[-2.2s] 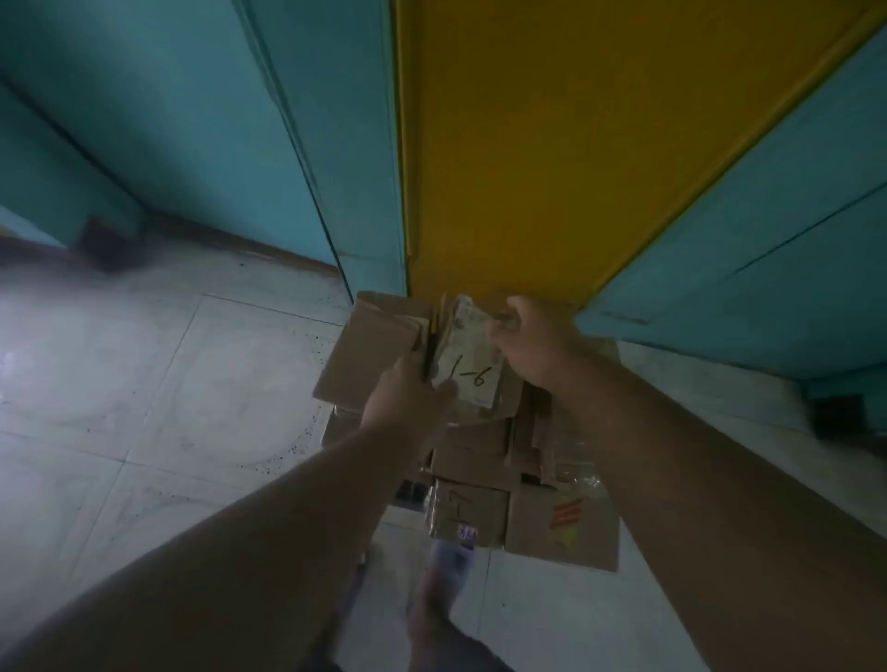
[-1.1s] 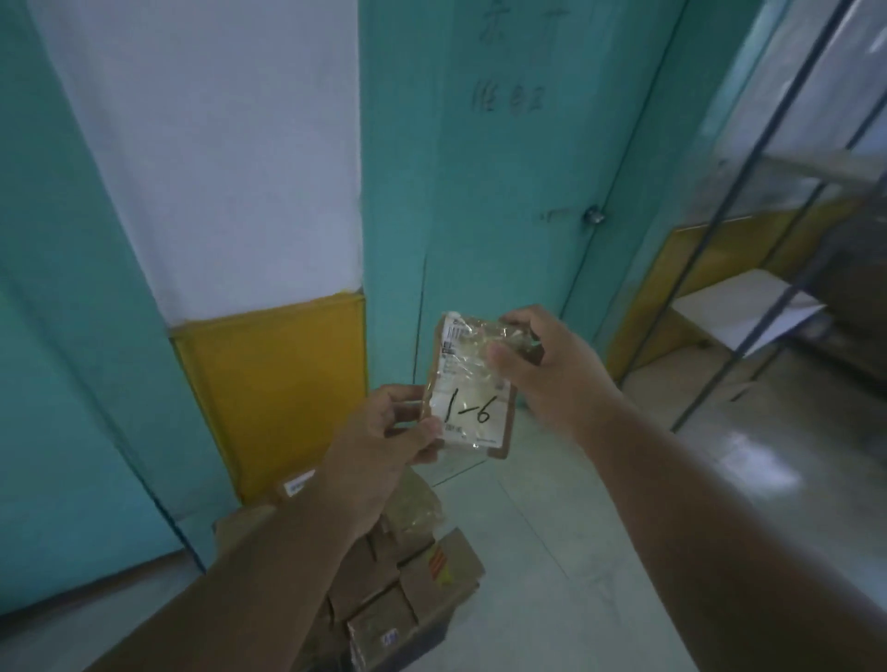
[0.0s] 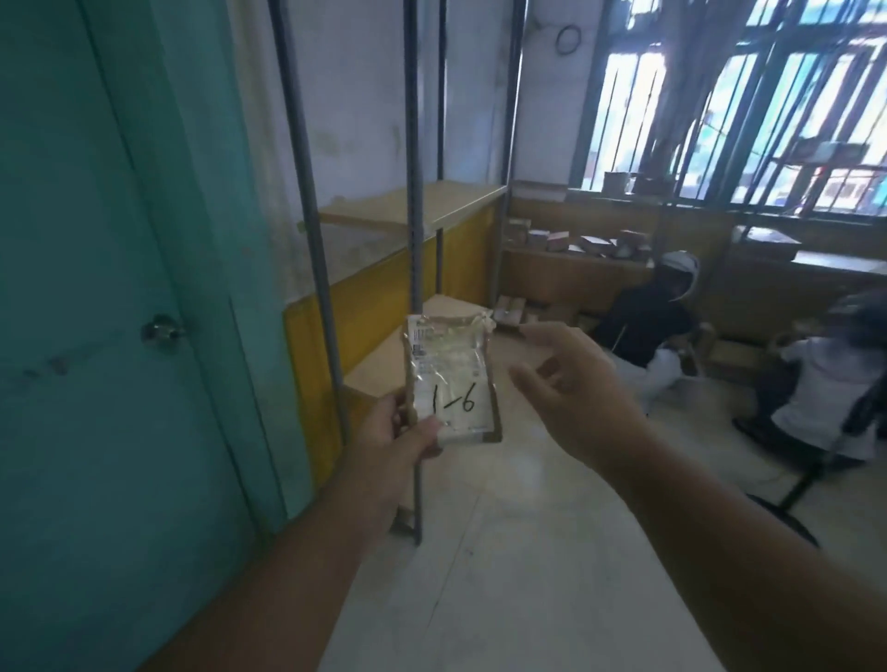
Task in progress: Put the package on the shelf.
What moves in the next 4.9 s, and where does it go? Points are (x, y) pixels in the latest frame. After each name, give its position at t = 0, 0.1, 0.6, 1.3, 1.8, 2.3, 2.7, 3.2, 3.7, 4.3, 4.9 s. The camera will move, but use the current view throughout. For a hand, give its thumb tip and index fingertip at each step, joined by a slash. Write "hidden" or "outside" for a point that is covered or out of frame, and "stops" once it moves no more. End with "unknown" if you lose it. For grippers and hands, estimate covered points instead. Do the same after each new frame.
small tape-wrapped parcel marked 1-6: (452, 378) (493, 335) (547, 233) (466, 170) (413, 201) stops
left hand: (435, 420)/(429, 390) (480, 366)/(475, 340) (547, 247)/(536, 232) (479, 179)/(470, 159) (438, 195)/(423, 193) (450, 195)/(442, 190) (490, 261)/(480, 251) (566, 479)/(560, 485) outside unknown
right hand: (509, 364)/(517, 327) (555, 327)/(560, 294) (580, 213)/(579, 192) (463, 155)/(460, 148) (405, 187)/(401, 189) (447, 162)/(433, 154) (527, 191)/(504, 176) (602, 331)/(569, 324) outside unknown

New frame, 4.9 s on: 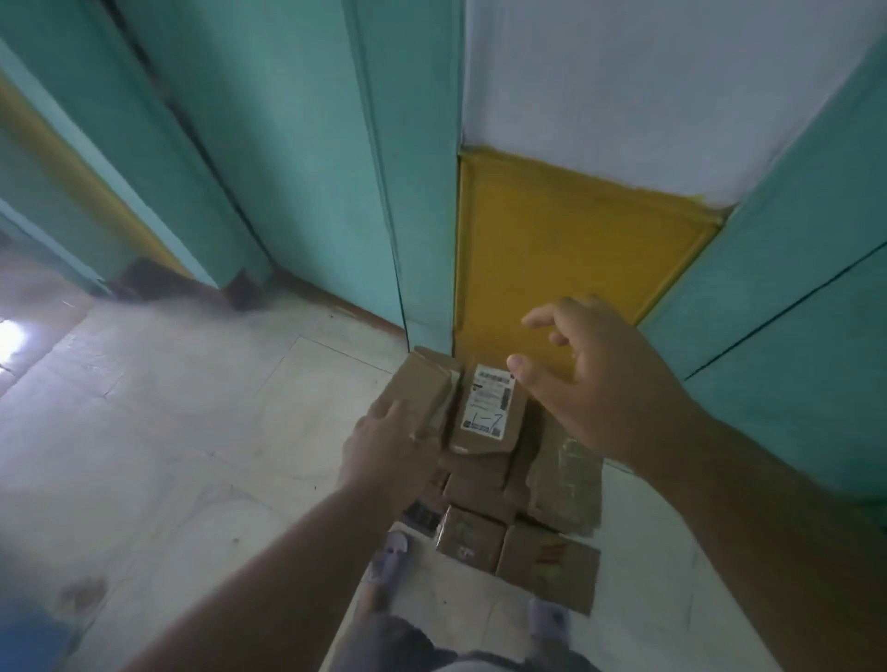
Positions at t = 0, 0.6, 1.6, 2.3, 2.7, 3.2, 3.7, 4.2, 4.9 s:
small cardboard box with red-logo label marked 1-6: (420, 392) (420, 392) (435, 383) (426, 394) (428, 381) (522, 391) outside hidden hidden
cardboard box with black-and-white label marked 1-7: (488, 409) (488, 409) (492, 408) (487, 412) (530, 395) (679, 462) hidden hidden hidden
left hand: (425, 435)/(421, 407) (424, 425)/(416, 367) (422, 398)/(419, 387) (422, 410)/(413, 398) (417, 396)/(415, 387) (486, 407)/(494, 374) outside unknown
right hand: (513, 358)/(520, 321) (459, 371)/(472, 361) (487, 355)/(486, 366) (475, 397)/(512, 398) (519, 398)/(555, 384) (709, 512)/(747, 484) unknown

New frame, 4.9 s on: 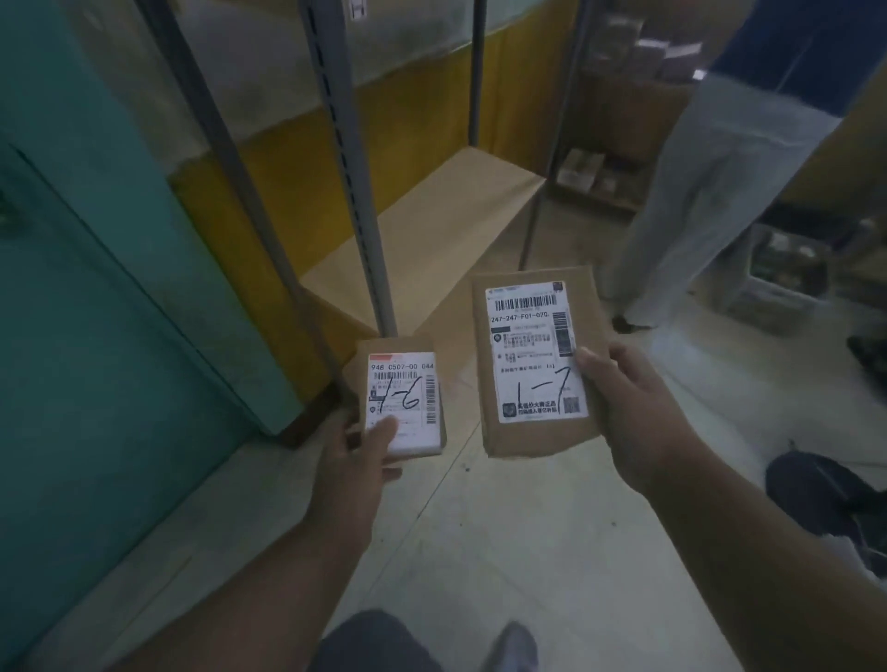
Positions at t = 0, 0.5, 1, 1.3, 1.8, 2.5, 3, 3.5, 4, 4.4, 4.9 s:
small cardboard box with red-logo label marked 1-6: (401, 398) (413, 332) (452, 354) (449, 376) (449, 367) (515, 314) (665, 95) outside outside outside outside
cardboard box with black-and-white label marked 1-7: (539, 362) (487, 264) (439, 268) (395, 278) (376, 279) (369, 287) (369, 287) (369, 287) (369, 287) hidden hidden
left hand: (389, 418)/(374, 404) (411, 347)/(390, 351) (462, 369)/(447, 383) (458, 389)/(447, 399) (458, 373)/(444, 387) (520, 320)/(502, 323) (640, 133)/(627, 121) outside outside outside outside
right hand: (579, 350)/(574, 345) (512, 241)/(507, 245) (459, 245)/(457, 253) (412, 261)/(411, 273) (396, 258)/(399, 272) (494, 289)/(490, 293) (662, 55)/(630, 57) outside outside outside outside

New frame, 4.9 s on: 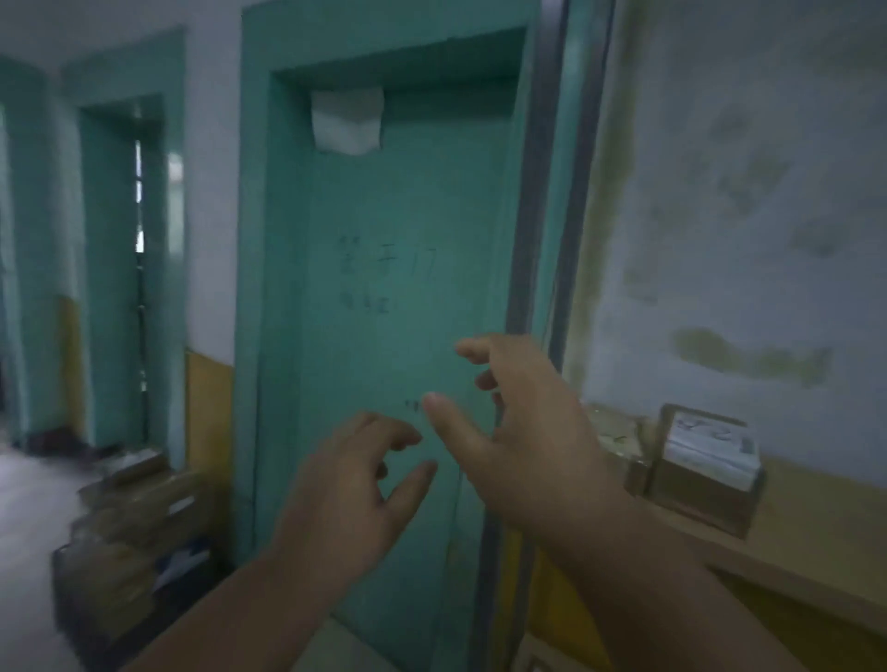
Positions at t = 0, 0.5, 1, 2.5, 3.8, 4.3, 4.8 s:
larger clear-taped cardboard box marked 1-6: (136, 468) (136, 468) (136, 468) (134, 457) (154, 344) (104, 369) (62, 421)
left hand: (431, 472)/(423, 452) (11, 498)/(21, 473) (2, 422)/(2, 412) (109, 435)/(115, 434) (110, 325)/(136, 327) (45, 341)/(99, 348) outside/(65, 382)
right hand: (424, 392)/(449, 337) outside/(33, 353) outside/(20, 330) (127, 395)/(142, 394) (138, 308)/(151, 302) (68, 316)/(81, 299) (5, 333)/(6, 305)

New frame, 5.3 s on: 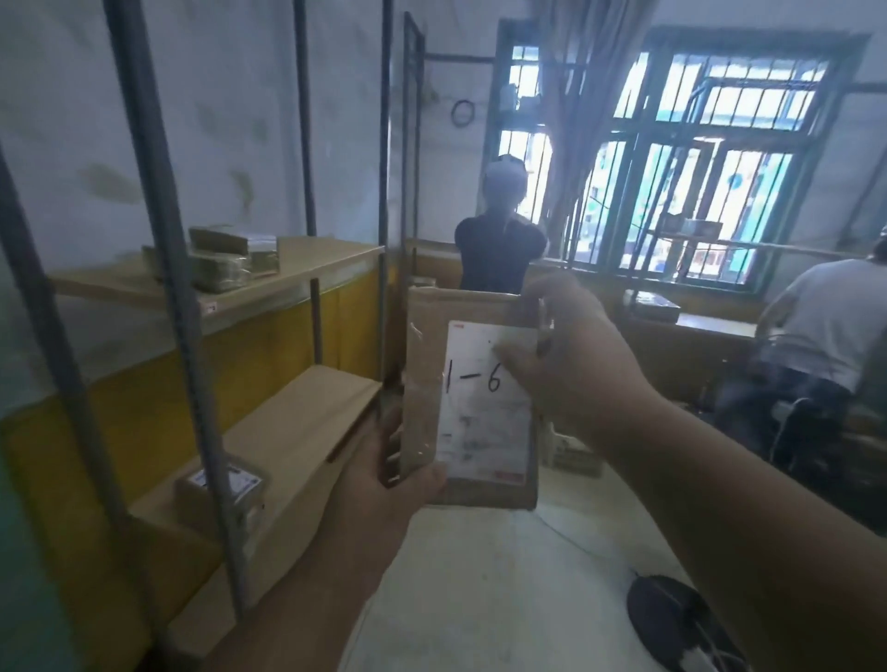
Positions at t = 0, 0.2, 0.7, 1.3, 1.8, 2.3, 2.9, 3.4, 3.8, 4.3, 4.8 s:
larger clear-taped cardboard box marked 1-6: (474, 398) (445, 334) (378, 235) (317, 218) (288, 237) (327, 231) hidden hidden hidden hidden hidden
left hand: (453, 463)/(424, 406) (428, 372)/(409, 331) (390, 282)/(360, 230) (333, 226)/(314, 226) (301, 228)/(287, 238) (324, 238)/(317, 241) (308, 373)/(295, 382) outside unknown
right hand: (491, 337)/(514, 297) (465, 290)/(480, 257) (392, 206)/(400, 185) (309, 194)/(306, 187) (271, 204)/(267, 203) (316, 192)/(303, 185) (340, 246)/(323, 241) outside unknown

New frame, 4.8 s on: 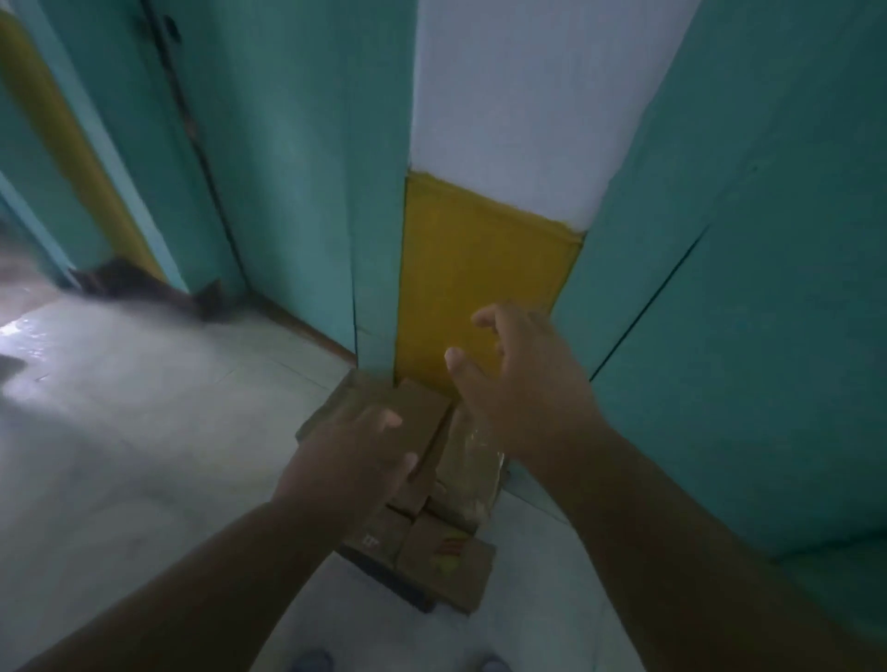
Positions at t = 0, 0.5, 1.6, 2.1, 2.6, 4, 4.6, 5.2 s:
cardboard box with yellow and red tape: (446, 561) (446, 561) (478, 567) (556, 589) outside hidden hidden hidden
left hand: (414, 445)/(397, 413) (408, 513)/(407, 492) unknown
right hand: (450, 342)/(470, 310) (433, 464)/(453, 448) (506, 562)/(524, 561) (577, 593)/(642, 560) unknown

